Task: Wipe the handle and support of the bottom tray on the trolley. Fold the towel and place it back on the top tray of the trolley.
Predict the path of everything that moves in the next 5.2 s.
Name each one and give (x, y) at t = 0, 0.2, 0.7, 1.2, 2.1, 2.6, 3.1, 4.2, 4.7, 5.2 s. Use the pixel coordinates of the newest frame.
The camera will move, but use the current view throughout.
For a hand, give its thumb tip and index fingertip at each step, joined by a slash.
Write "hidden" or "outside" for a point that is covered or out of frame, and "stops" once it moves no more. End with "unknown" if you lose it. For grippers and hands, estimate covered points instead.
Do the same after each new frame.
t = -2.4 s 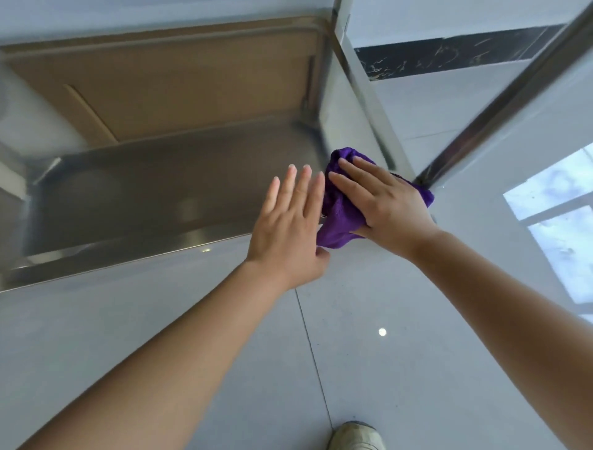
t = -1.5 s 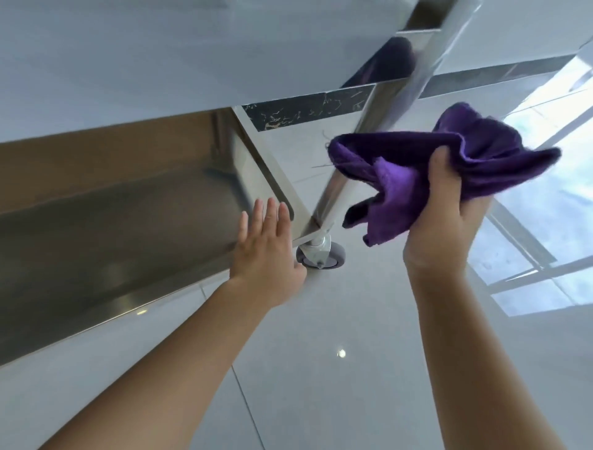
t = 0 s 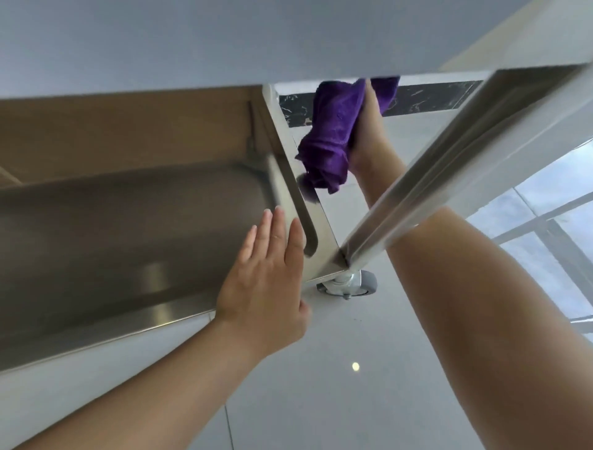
purple towel: (335, 125) (291, 132) (317, 170) (341, 205) (286, 268) (155, 291) outside outside hidden hidden
left hand: (300, 299)/(285, 217) (294, 302)/(282, 225) (292, 300)/(277, 222) (300, 270)/(292, 199) (114, 349)/(115, 253) outside outside outside unknown
right hand: (347, 95)/(331, 114) (299, 77)/(283, 96) unknown

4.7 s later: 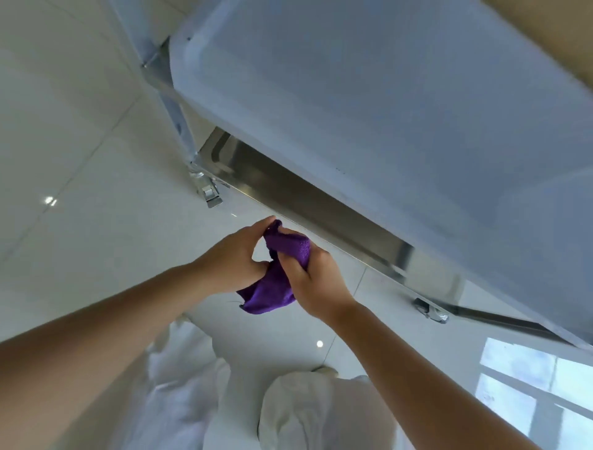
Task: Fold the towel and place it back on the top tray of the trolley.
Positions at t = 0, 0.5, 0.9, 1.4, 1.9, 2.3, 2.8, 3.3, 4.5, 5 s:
purple towel: (278, 269) hidden hidden hidden hidden hidden hidden hidden hidden outside

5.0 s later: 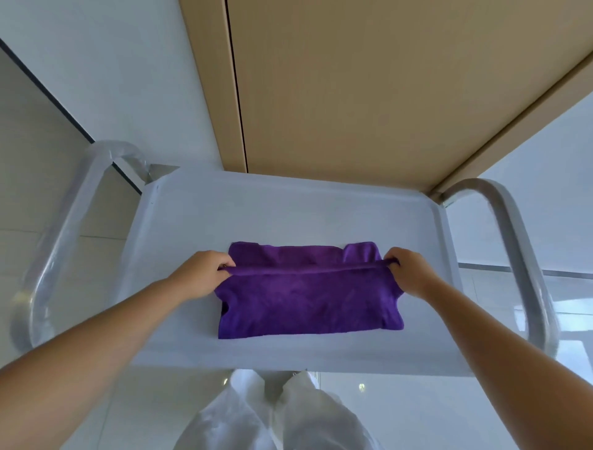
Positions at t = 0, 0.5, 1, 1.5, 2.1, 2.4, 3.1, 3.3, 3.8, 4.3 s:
purple towel: (310, 292) (308, 287) (307, 266) (303, 282) (301, 286) (293, 288) (259, 292) (258, 288) (262, 294) (264, 288)
left hand: (227, 270)/(234, 271) (243, 254)/(243, 243) (235, 245)/(213, 243) (208, 340)/(202, 323) (276, 317)/(270, 297) (303, 266)/(303, 273) (245, 279)/(244, 274) (239, 255)/(241, 260) (245, 295)/(236, 282) (234, 282)/(221, 270)
right hand: (397, 262)/(385, 264) (368, 253)/(364, 250) (391, 239)/(397, 241) (394, 308)/(396, 306) (369, 294)/(381, 294) (340, 271)/(345, 273) (236, 338)/(226, 303) (263, 321)/(258, 297) (293, 268)/(306, 262) (295, 253)/(303, 247)

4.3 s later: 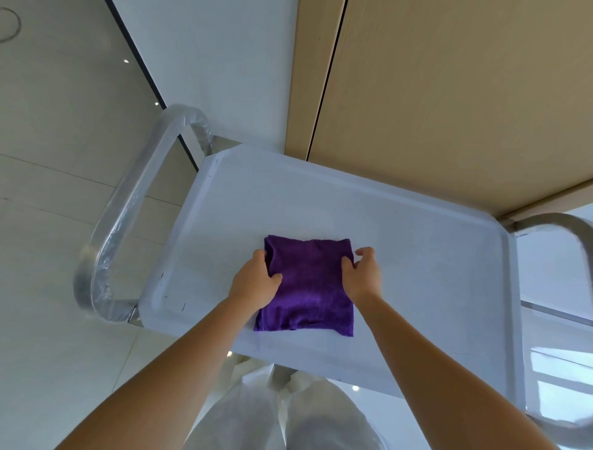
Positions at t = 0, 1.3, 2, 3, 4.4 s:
purple towel: (308, 285) (302, 280) (295, 292) (218, 251) (254, 213)
left hand: (279, 272)/(267, 256) (281, 284)/(251, 281) (261, 308)/(252, 281) (205, 286)/(167, 263) (211, 292)/(177, 262)
right hand: (347, 255)/(355, 250) (336, 285)/(361, 273) (317, 298)/(337, 269) (195, 294)/(184, 260) (227, 226)/(235, 197)

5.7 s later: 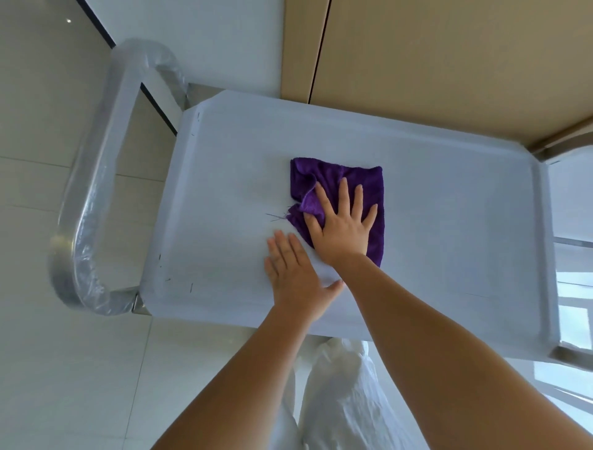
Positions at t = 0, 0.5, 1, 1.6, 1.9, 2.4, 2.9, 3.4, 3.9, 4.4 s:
purple towel: (339, 206) (379, 247) (304, 256) (207, 282) (247, 289) (348, 306) (453, 319) (527, 331) (550, 287) (546, 271)
left hand: (344, 272)/(287, 229) (311, 278)/(288, 230) (226, 295)/(225, 250) (182, 322)/(175, 281) (238, 306)/(236, 274) (349, 306)/(333, 283) (449, 321)/(420, 293) (505, 329)/(484, 296) (532, 302)/(519, 265) (536, 265)/(511, 262)
right hand: (308, 210)/(320, 179) (348, 238)/(374, 220) (266, 256)/(284, 225) (190, 314)/(174, 282) (241, 322)/(226, 292) (339, 348)/(323, 320) (429, 355)/(414, 317) (502, 353)/(485, 313) (515, 292)/(528, 261) (583, 265)/(566, 272)

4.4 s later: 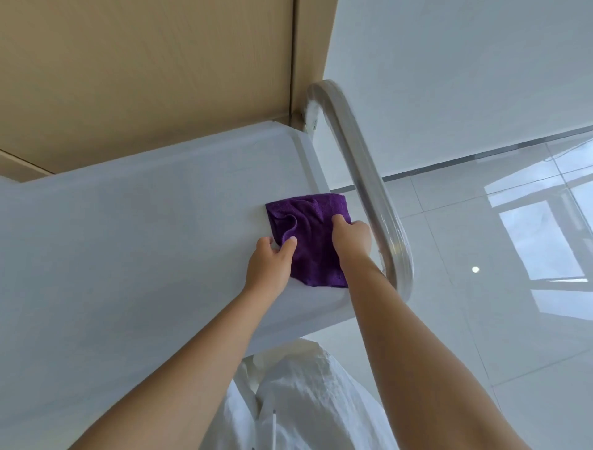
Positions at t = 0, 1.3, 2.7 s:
purple towel: (311, 238) (367, 186) (357, 185)
left hand: (291, 239)/(282, 241) (378, 146)/(378, 133) (349, 169)/(367, 168)
right hand: (338, 219)/(337, 228) (415, 198)/(433, 190) (364, 145)/(365, 165)

